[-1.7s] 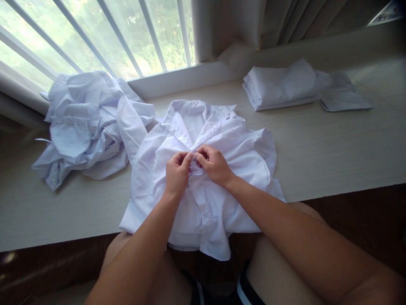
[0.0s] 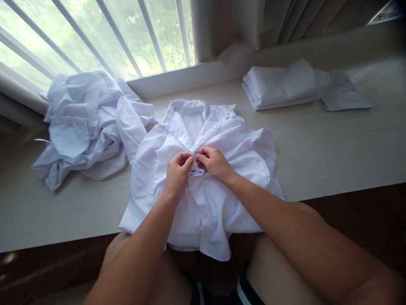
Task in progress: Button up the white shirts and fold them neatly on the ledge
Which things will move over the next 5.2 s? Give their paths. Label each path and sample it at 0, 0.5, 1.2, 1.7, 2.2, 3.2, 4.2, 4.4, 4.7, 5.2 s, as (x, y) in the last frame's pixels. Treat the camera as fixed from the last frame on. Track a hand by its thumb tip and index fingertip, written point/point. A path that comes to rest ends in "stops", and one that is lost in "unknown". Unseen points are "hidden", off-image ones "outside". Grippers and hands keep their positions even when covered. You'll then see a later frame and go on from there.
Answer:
left hand: (195, 157)/(195, 158) (198, 157)/(197, 156) (195, 156)/(194, 154) (193, 155)/(191, 160) (196, 165)/(192, 171) (193, 157)/(189, 158) (174, 139)/(183, 148) (187, 144)/(189, 154) (190, 150)/(186, 156) (186, 151)/(179, 156)
right hand: (195, 155)/(198, 159) (195, 154)/(198, 158) (196, 155)/(196, 155) (196, 154)/(197, 156) (196, 149)/(203, 160) (198, 152)/(202, 156) (194, 156)/(203, 160) (192, 161)/(199, 164) stops

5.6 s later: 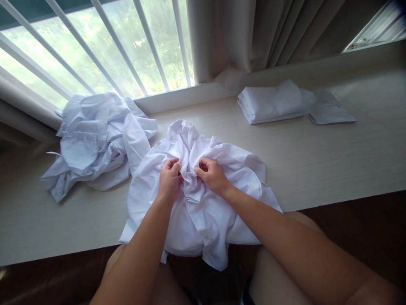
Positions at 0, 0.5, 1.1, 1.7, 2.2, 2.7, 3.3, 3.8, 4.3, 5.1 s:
left hand: (183, 164)/(178, 160) (193, 167)/(192, 162) (194, 167)/(190, 163) (193, 166)/(190, 161) (194, 165)/(190, 163) (194, 165)/(192, 166) (192, 165)/(192, 166) (193, 165)/(192, 167) (193, 166)/(190, 166) (194, 169)/(192, 169)
right hand: (195, 169)/(201, 172) (196, 165)/(201, 166) (193, 167)/(193, 165) stops

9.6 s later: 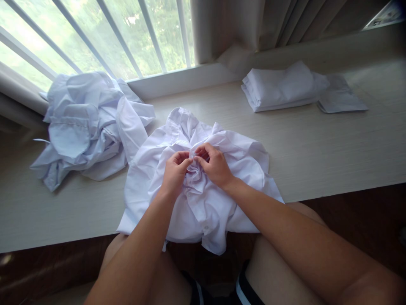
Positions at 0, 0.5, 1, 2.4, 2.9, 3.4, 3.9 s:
left hand: (195, 158)/(193, 155) (198, 166)/(194, 162) (198, 179)/(196, 177) (174, 146)/(175, 146) (183, 147)/(180, 151) (167, 149)/(165, 141) (195, 151)/(193, 149)
right hand: (196, 158)/(196, 154) (195, 159)/(195, 158) (203, 147)/(205, 144) (207, 141)/(206, 141) (198, 147)/(199, 149) (198, 144)/(198, 147) (195, 147)/(195, 148)

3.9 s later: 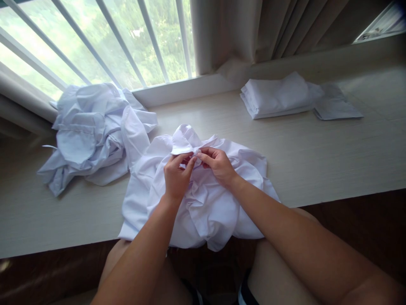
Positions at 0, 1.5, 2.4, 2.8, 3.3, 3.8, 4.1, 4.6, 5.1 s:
left hand: (196, 158)/(194, 155) (196, 158)/(198, 159) (194, 158)/(194, 161) (194, 157)/(196, 163) (194, 159)/(195, 165) (192, 161)/(192, 169) (193, 160)/(193, 167) (194, 160)/(195, 164) (194, 158)/(194, 164)
right hand: (196, 153)/(196, 154) (195, 159)/(195, 158) (194, 161)/(195, 160) (193, 163)/(194, 162) (193, 163)/(196, 162) (192, 164)/(196, 164) (194, 164)/(194, 163) stops

